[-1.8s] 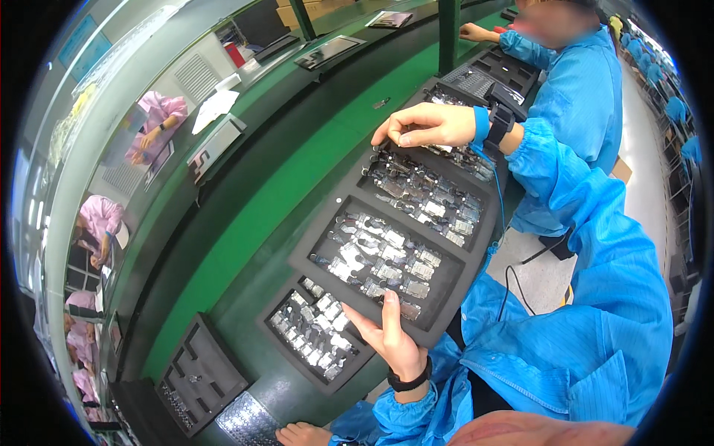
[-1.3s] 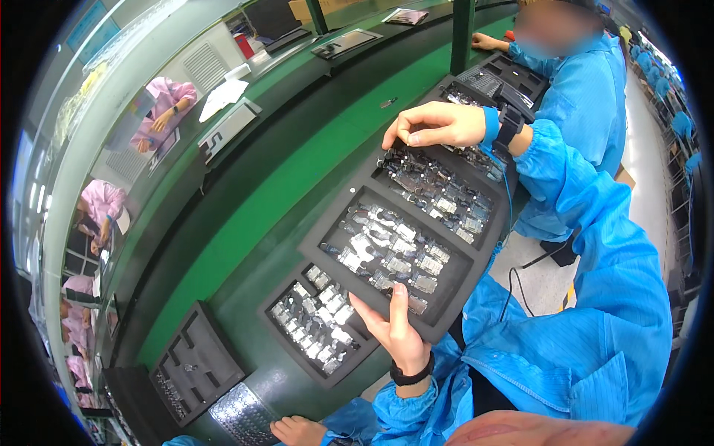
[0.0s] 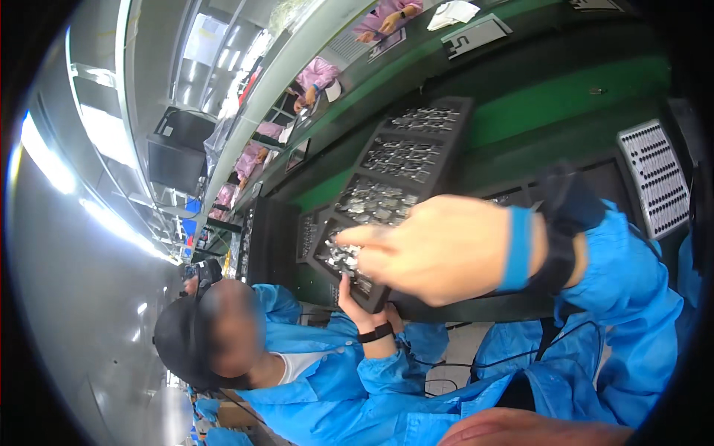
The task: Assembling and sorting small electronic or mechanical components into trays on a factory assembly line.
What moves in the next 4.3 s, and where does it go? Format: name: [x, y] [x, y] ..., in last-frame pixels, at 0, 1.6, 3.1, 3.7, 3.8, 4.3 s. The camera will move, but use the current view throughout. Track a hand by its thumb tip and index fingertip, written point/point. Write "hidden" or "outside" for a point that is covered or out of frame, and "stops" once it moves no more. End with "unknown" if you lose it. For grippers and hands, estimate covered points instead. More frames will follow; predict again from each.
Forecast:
black foam tray full of circuit boards: [390, 184] [303, 248] [317, 254] stops
left hand: [341, 276]/[346, 263] [294, 300]/[293, 290] [552, 187]/[549, 183] [549, 185]/[545, 182] stops
right hand: [405, 273]/[390, 253] [560, 154]/[560, 158] [566, 179]/[567, 180] stops

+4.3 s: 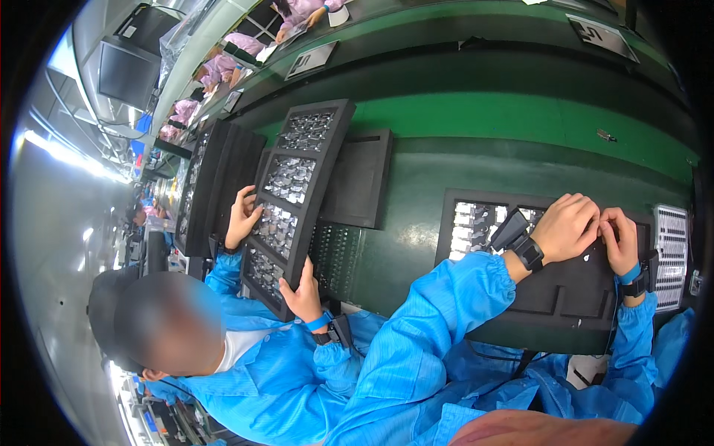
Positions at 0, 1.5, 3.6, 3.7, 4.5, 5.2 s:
small circuit board with flex cable: [607, 136] [607, 136] [607, 136] [607, 136] [527, 118] [516, 119]
left hand: [595, 224]/[591, 219] [589, 224]/[589, 216] [577, 200]/[576, 188] [577, 199]/[576, 186] [528, 123]/[533, 119] [522, 126]/[525, 120]

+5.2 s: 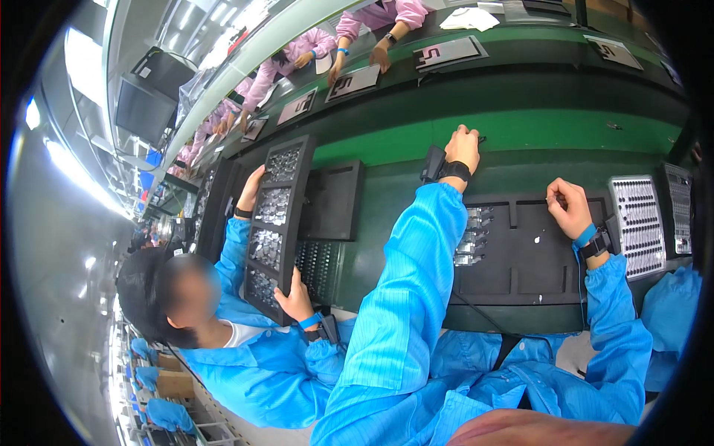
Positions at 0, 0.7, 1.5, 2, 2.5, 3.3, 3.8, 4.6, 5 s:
small circuit board with flex cable: [480, 139] [474, 144] [509, 168] [498, 163] [516, 179] [522, 186] [522, 187] [522, 187] [519, 196]
left hand: [472, 143]/[476, 137] [468, 146]/[469, 141] [514, 170]/[513, 161] [489, 172]/[494, 161] [504, 186]/[509, 180] [510, 192]/[513, 184] [511, 191]/[514, 184] [511, 192]/[513, 183] [507, 197]/[511, 191]
right hand: [550, 200]/[553, 199] [550, 202]/[553, 203] [563, 192]/[569, 195] [529, 191]/[528, 190] [525, 192]/[525, 189] [527, 196]/[526, 192] [526, 197]/[526, 192] [526, 198]/[527, 192] [521, 199]/[520, 198]

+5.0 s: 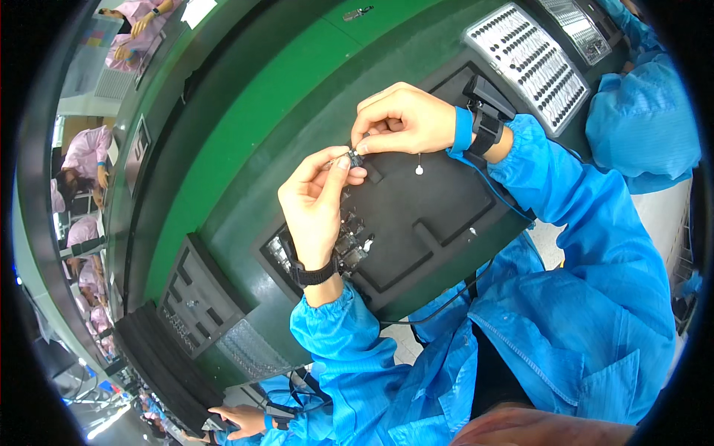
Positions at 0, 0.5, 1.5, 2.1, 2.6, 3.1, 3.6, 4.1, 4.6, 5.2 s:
small circuit board with flex cable: [354, 159] [322, 155] [372, 255] [368, 253] [369, 253] [371, 256] stops
small circuit board with flex cable: [357, 13] [357, 13] [357, 13] [357, 13] [357, 13] [357, 13] [357, 13] [357, 13] [357, 13] [279, 97]
small white round tab: [419, 171] [419, 171] [419, 171] [419, 171] [419, 171] [409, 171] [348, 142] [354, 145] hidden hidden
left hand: [343, 160]/[343, 145] [313, 175]/[307, 163] [376, 267]/[368, 257] [368, 267]/[362, 256] [366, 267]/[358, 256] [402, 176]/[393, 171] [341, 147]/[346, 140] [348, 143]/[351, 137] [312, 139]/[308, 126] [272, 104]/[272, 94]
right hand: [363, 148]/[360, 146] [354, 131]/[343, 122] [351, 115]/[344, 114] [349, 117]/[344, 116] [349, 121]/[345, 122] [352, 115]/[347, 113] [354, 117]/[346, 116] [354, 124]/[347, 131] [347, 96]/[343, 104] [348, 86]/[342, 94]

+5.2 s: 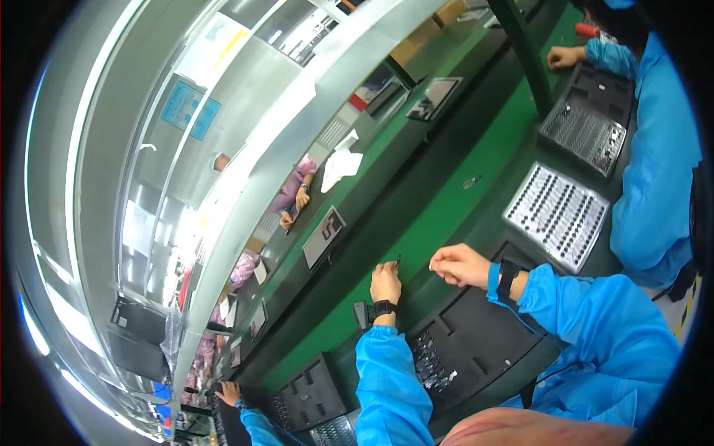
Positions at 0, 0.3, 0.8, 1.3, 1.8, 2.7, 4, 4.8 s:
small circuit board with flex cable: [397, 268] [395, 263] [425, 304] [432, 296] [436, 304] [437, 304] [440, 305] [434, 309]
left hand: [394, 270]/[394, 263] [396, 268]/[391, 262] [423, 309]/[418, 303] [421, 303]/[417, 294] [427, 311]/[422, 303] stops
right hand: [433, 266]/[431, 270] [436, 260]/[436, 266] [439, 302]/[439, 298] [440, 288]/[442, 286] [438, 298]/[439, 295] [436, 298]/[438, 295] [440, 300]/[441, 296] [439, 303]/[440, 300]

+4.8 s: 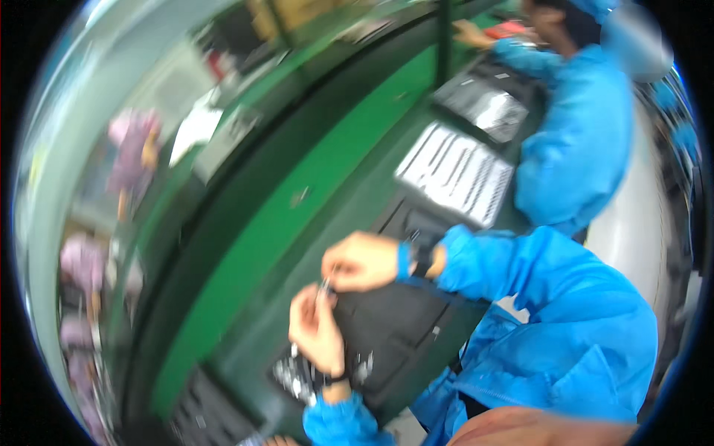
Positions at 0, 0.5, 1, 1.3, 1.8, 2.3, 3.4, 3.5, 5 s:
small circuit board with flex cable: [326, 289] [312, 296] [319, 300] [326, 297] [327, 297] [322, 299] [315, 299] [316, 298] [313, 311]
left hand: [321, 293]/[316, 286] [309, 301]/[304, 294] [313, 302]/[311, 298] [320, 301]/[315, 296] [321, 302]/[316, 297] [320, 304]/[316, 300] [314, 305]/[302, 295] [316, 305]/[304, 295] [312, 315]/[304, 309]
right hand: [334, 280]/[333, 276] [320, 286]/[323, 282] [326, 295]/[319, 291] [352, 282]/[338, 273] [544, 162]/[535, 162] [424, 232]/[412, 230] [329, 289]/[319, 281] [330, 289]/[320, 282] [322, 295]/[323, 286]

